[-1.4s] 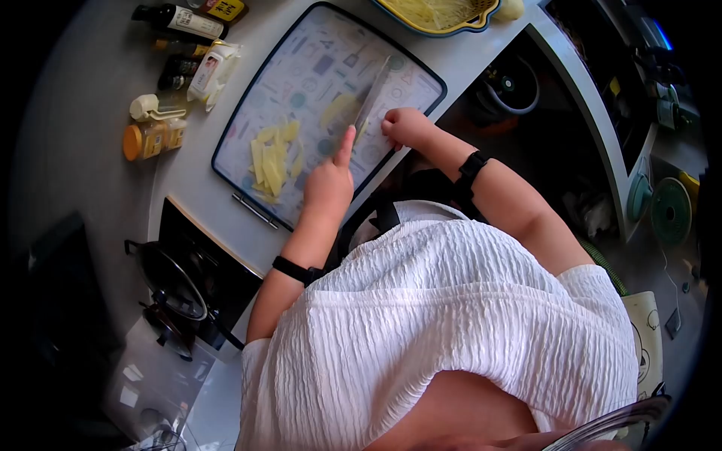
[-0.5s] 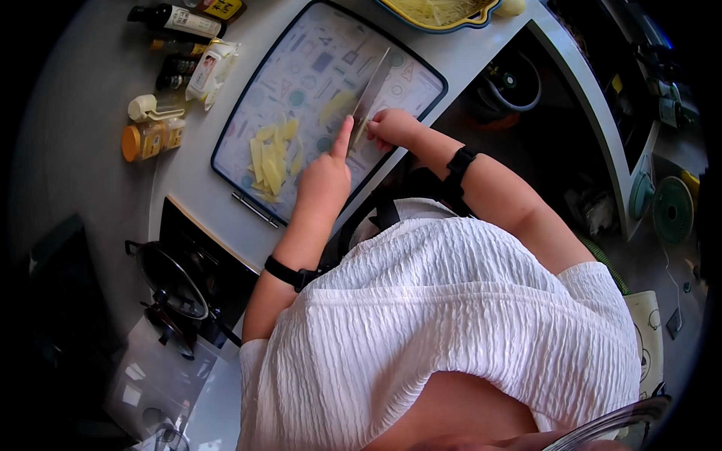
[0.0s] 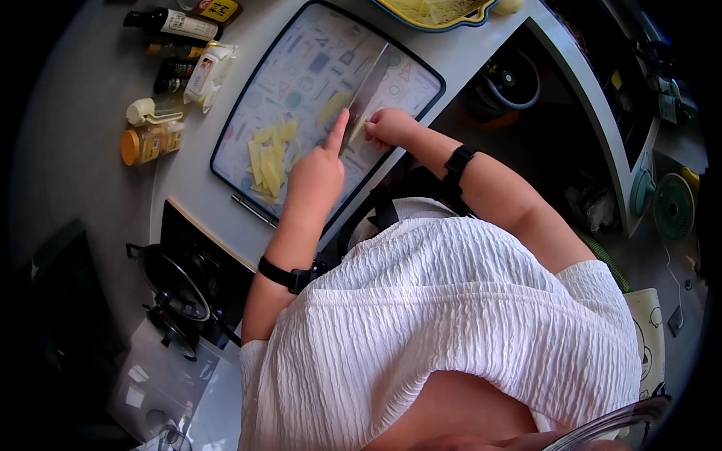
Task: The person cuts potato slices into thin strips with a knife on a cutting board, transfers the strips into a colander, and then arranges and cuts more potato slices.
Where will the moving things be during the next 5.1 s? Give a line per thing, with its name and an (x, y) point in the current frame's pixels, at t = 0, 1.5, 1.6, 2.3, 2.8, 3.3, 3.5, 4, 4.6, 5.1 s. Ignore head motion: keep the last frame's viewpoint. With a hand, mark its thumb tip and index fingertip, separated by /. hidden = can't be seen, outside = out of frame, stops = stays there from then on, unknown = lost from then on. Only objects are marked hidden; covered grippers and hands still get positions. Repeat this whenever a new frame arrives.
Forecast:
steel cleaver: (363, 92) (326, 139) (323, 135) (346, 123) (357, 117) stops
left hand: (333, 160)/(340, 112) (311, 203)/(306, 170) (310, 201)/(304, 169) (324, 195)/(326, 158) (329, 188)/(339, 151) unknown
right hand: (366, 127)/(369, 141) (369, 138)/(361, 132) (363, 138)/(355, 132) (374, 145)/(369, 139) (373, 145)/(363, 138) (373, 146)/(364, 139) (374, 147)/(369, 139) (372, 148)/(364, 137) (372, 148)/(371, 136) (372, 149)/(371, 137)

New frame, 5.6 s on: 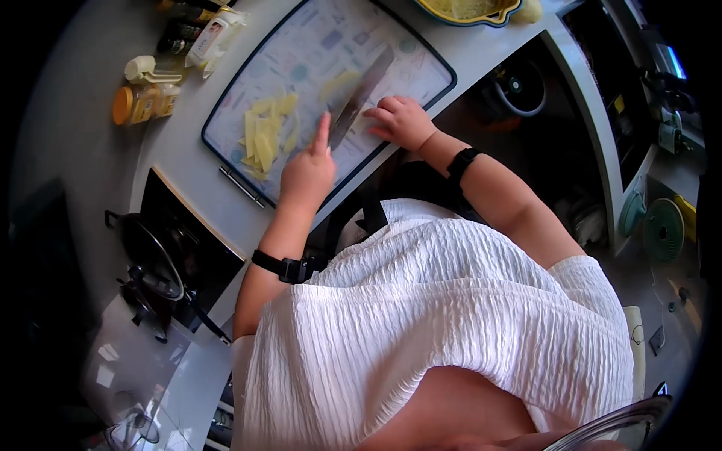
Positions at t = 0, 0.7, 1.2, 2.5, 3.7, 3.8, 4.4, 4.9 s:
steel cleaver: (359, 97) (335, 159) (373, 92) outside (298, 178) (296, 179) (277, 199) (273, 220)
bunch of potato strips: (357, 124) (322, 156) (366, 73) outside hidden hidden hidden hidden
small bunch of potato strips: (371, 81) (371, 81) hidden hidden (360, 100) (360, 102) (359, 101) (347, 128)
left hand: (324, 157)/(326, 117) (296, 208)/(311, 192) (327, 147)/(356, 120) (421, 16)/(443, 3) (319, 251)/(305, 235) (315, 252)/(302, 236) (302, 260)/(288, 246) (299, 275)/(285, 262)
right hand: (374, 130)/(366, 114) (406, 108)/(400, 87) (396, 108)/(335, 39) outside (376, 87)/(369, 81) (375, 87)/(369, 81) (375, 89)/(373, 84) (364, 114)/(352, 110)

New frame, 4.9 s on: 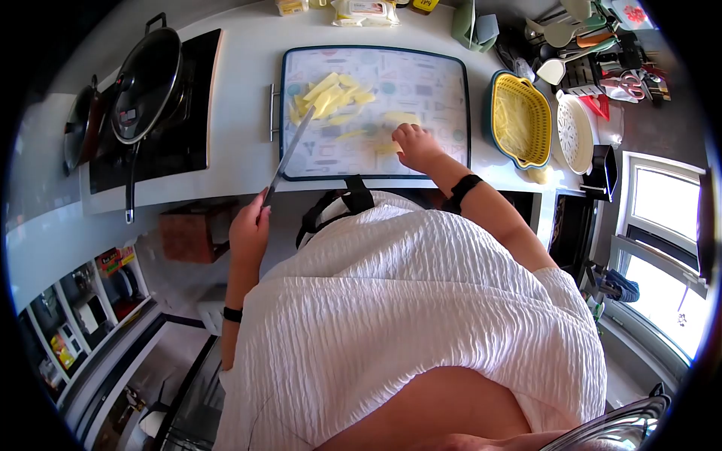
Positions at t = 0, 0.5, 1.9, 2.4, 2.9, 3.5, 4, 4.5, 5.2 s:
steel cleaver: (290, 151) (269, 161) (280, 150) (323, 135) (347, 137) (352, 128) (369, 104) (402, 122) (402, 130)
long potato slice: (400, 117) (400, 117) (400, 117) (400, 117) (400, 117) (400, 117) (395, 134) hidden hidden
small bunch of potato strips: (388, 145) (385, 144) (520, 109) hidden hidden hidden hidden hidden hidden
left hand: (265, 209)/(265, 190) (252, 217)/(249, 198) (259, 205)/(256, 188) (301, 189)/(296, 173) (322, 188)/(319, 172) (325, 174)/(320, 160) (335, 148)/(341, 130) (354, 147)/(386, 130) (352, 148)/(390, 135)
right hand: (401, 148)/(396, 139) (400, 150)/(392, 144) (514, 111)/(520, 103) (463, 96)/(461, 87) (440, 90)/(444, 84) (475, 104)/(477, 95) (406, 142)/(403, 132) (405, 151)/(396, 142) (407, 155)/(402, 143)

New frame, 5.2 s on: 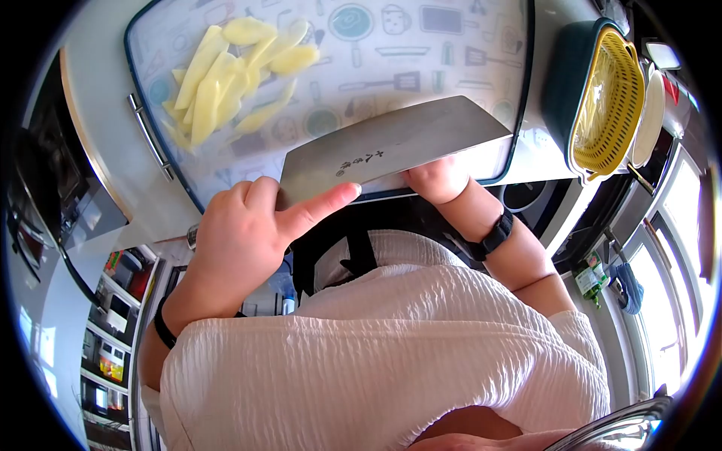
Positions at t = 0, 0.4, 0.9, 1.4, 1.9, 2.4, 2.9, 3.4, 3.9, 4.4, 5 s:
steel cleaver: (381, 144) (382, 143) (387, 146) (394, 146) (385, 147) (389, 149) (401, 151) (406, 149) (411, 146) (408, 150) (418, 145)
left hand: (279, 207)/(350, 185) (281, 207)/(347, 184) (285, 213)/(355, 187) (287, 209)/(357, 186) (277, 209)/(340, 185) (281, 217)/(340, 192) (290, 210)/(349, 190) (297, 203)/(367, 184) (303, 194)/(375, 178) stops
right hand: (398, 150)/(387, 130) (393, 146)/(387, 132) (393, 148)/(389, 135) (390, 150)/(388, 131) (399, 158)/(395, 141) (399, 155)/(396, 134) (399, 154)/(397, 134) (396, 156)/(397, 133) (405, 157)/(405, 138) (405, 158)/(407, 138) (406, 160)/(407, 144)

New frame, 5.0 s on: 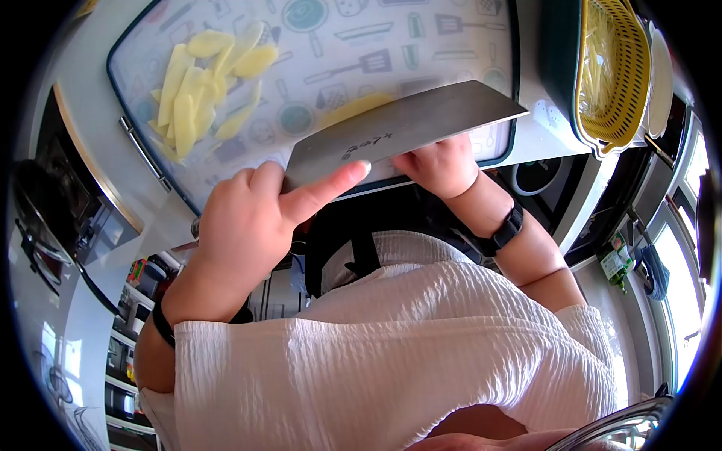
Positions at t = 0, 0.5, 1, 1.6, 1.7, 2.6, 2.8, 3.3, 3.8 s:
steel cleaver: (393, 127) (394, 129) (395, 132) (398, 135) (406, 129) (168, 243) (163, 279) (164, 295) (161, 283)
long potato slice: (358, 107) (359, 108) (360, 108) (361, 109) (359, 110) (338, 115) (329, 115) (333, 105) (473, 66)
left hand: (281, 194)/(342, 168) (285, 195)/(340, 170) (285, 197)/(346, 172) (286, 195)/(348, 171) (287, 185)/(353, 161) (191, 308)/(165, 299) (197, 328)/(171, 319) (201, 334)/(176, 323) (202, 325)/(175, 314)
right hand: (393, 146)/(389, 129) (394, 147)/(390, 130) (399, 148)/(391, 131) (400, 148)/(395, 134) (400, 148)/(397, 138) (378, 113)/(354, 96) (367, 107)/(345, 92) (367, 92)/(353, 79) (474, 91)/(486, 53)

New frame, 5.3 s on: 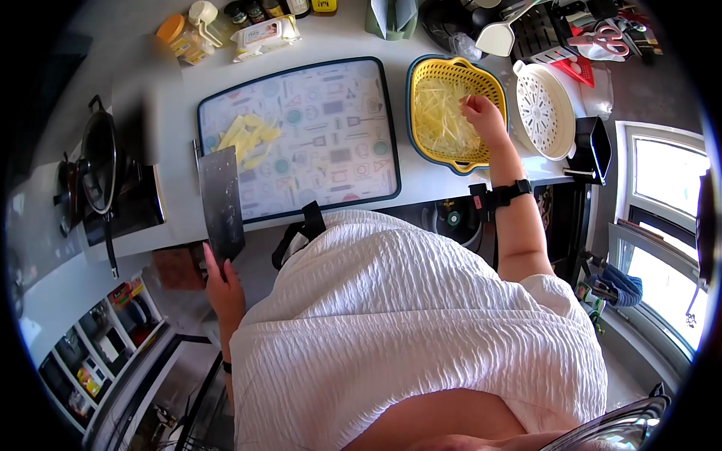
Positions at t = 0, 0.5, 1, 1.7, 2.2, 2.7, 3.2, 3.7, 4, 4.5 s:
steel cleaver: (221, 205) (230, 201) (223, 201) (197, 194) (192, 190) (190, 184) (193, 189) (195, 193) stops
few thin potato shreds: (308, 172) (308, 172) (308, 172) (308, 172) (325, 176) (341, 176) (328, 173) (361, 159) (479, 122) hidden
left hand: (226, 262)/(204, 243) (230, 258)/(209, 239) (223, 254)/(206, 237) (185, 243)/(177, 223) (180, 235)/(173, 214) (179, 230)/(172, 208) (182, 234)/(174, 214) (185, 239)/(177, 219) (189, 239)/(180, 219) (193, 246)/(182, 226)
right hand: (462, 104)/(461, 101) (468, 115)/(474, 98) (342, 174)/(341, 164) (306, 174)/(298, 164) (316, 183)/(315, 176) (328, 182)/(333, 174) (309, 185)/(318, 173) (340, 166)/(341, 158) (460, 130)/(467, 124) (466, 134)/(468, 116)

